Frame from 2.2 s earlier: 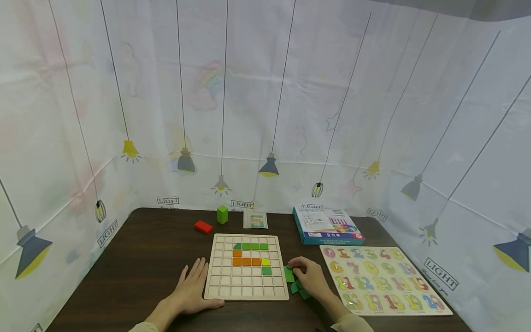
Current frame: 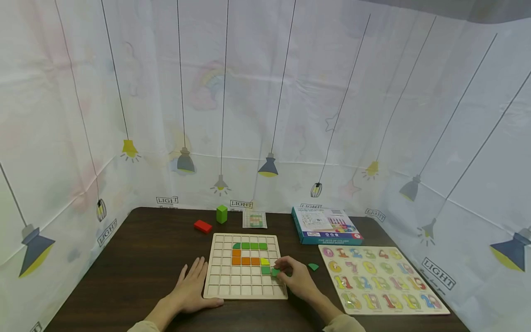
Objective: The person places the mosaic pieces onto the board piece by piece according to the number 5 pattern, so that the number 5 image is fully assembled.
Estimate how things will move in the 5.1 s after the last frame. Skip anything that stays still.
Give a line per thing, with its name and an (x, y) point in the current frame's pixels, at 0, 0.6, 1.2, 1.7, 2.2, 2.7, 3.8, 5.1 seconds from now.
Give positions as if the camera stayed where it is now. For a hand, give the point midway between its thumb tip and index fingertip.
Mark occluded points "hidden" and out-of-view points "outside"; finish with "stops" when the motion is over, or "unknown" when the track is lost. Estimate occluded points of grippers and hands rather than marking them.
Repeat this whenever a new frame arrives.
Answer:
green square tile: (275, 272) (267, 277) stops
green quarter-circle tile: (314, 267) (314, 267) (314, 267) (314, 267) (313, 266) (313, 265) (305, 268) (297, 266)
right hand: (286, 264) (277, 270) (277, 270) (292, 261) (309, 258) (317, 259) (312, 262) (302, 261)

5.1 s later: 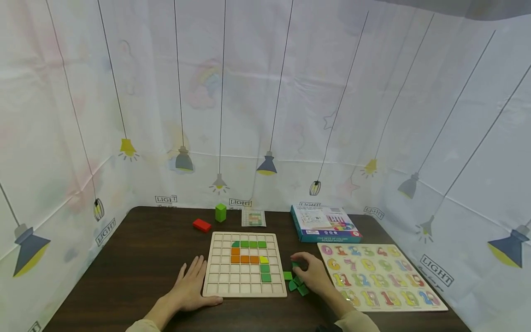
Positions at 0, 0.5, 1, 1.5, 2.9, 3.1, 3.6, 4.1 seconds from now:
green quarter-circle tile: (296, 264) (282, 271) (270, 280) (266, 285) stops
right hand: (301, 259) (288, 266) (276, 276) (272, 280) (275, 275) (284, 267) (302, 263) (307, 268)

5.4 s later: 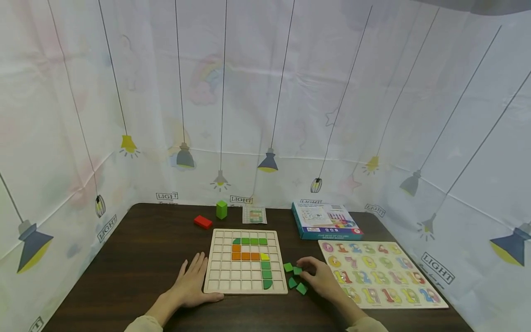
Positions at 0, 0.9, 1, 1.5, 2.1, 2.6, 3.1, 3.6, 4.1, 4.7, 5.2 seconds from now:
green square tile: (297, 270) (270, 275) (267, 276) (258, 280) stops
right hand: (307, 264) (281, 268) (279, 270) (269, 273) (267, 275) (269, 274) (286, 266) (302, 266) (307, 271) (305, 278) (307, 278)

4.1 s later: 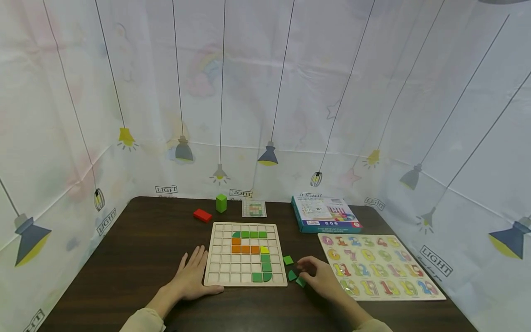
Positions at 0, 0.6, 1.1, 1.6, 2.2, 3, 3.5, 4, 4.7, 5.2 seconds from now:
green square tile: (301, 281) (302, 278) (303, 278) (300, 271) (281, 268) (257, 274) (248, 275) stops
right hand: (307, 264) (305, 271) (307, 272) (306, 265) (287, 261) (263, 267) (255, 269) (253, 270) (252, 270) (267, 264)

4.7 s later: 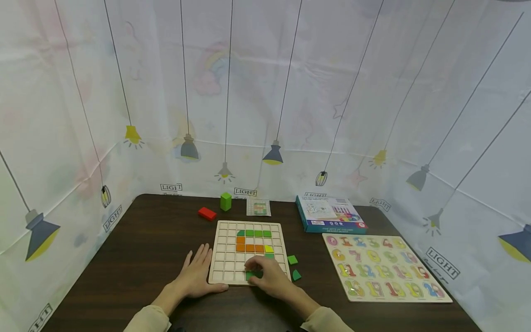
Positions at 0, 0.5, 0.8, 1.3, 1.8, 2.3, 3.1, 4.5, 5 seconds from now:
green quarter-circle tile: (296, 275) hidden hidden hidden (296, 274) (297, 273) (295, 270) (250, 268) (241, 271)
right hand: (256, 269) (271, 263) (284, 262) (298, 265) (300, 268) (303, 266) (301, 262) (258, 260) (249, 263)

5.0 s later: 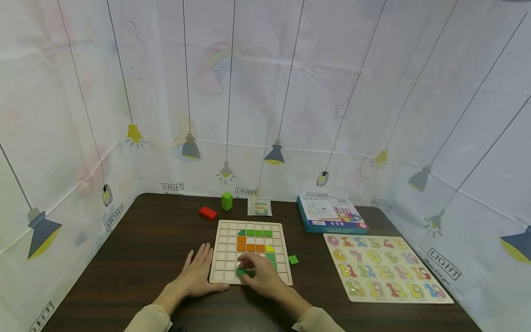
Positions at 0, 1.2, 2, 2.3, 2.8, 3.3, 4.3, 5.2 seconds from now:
light green square tile: (293, 259) (293, 259) (293, 259) (293, 259) (293, 260) (294, 257) (259, 259) (242, 262)
right hand: (250, 263) (262, 257) (300, 250) (302, 251) (302, 253) (301, 250) (269, 251) (251, 255)

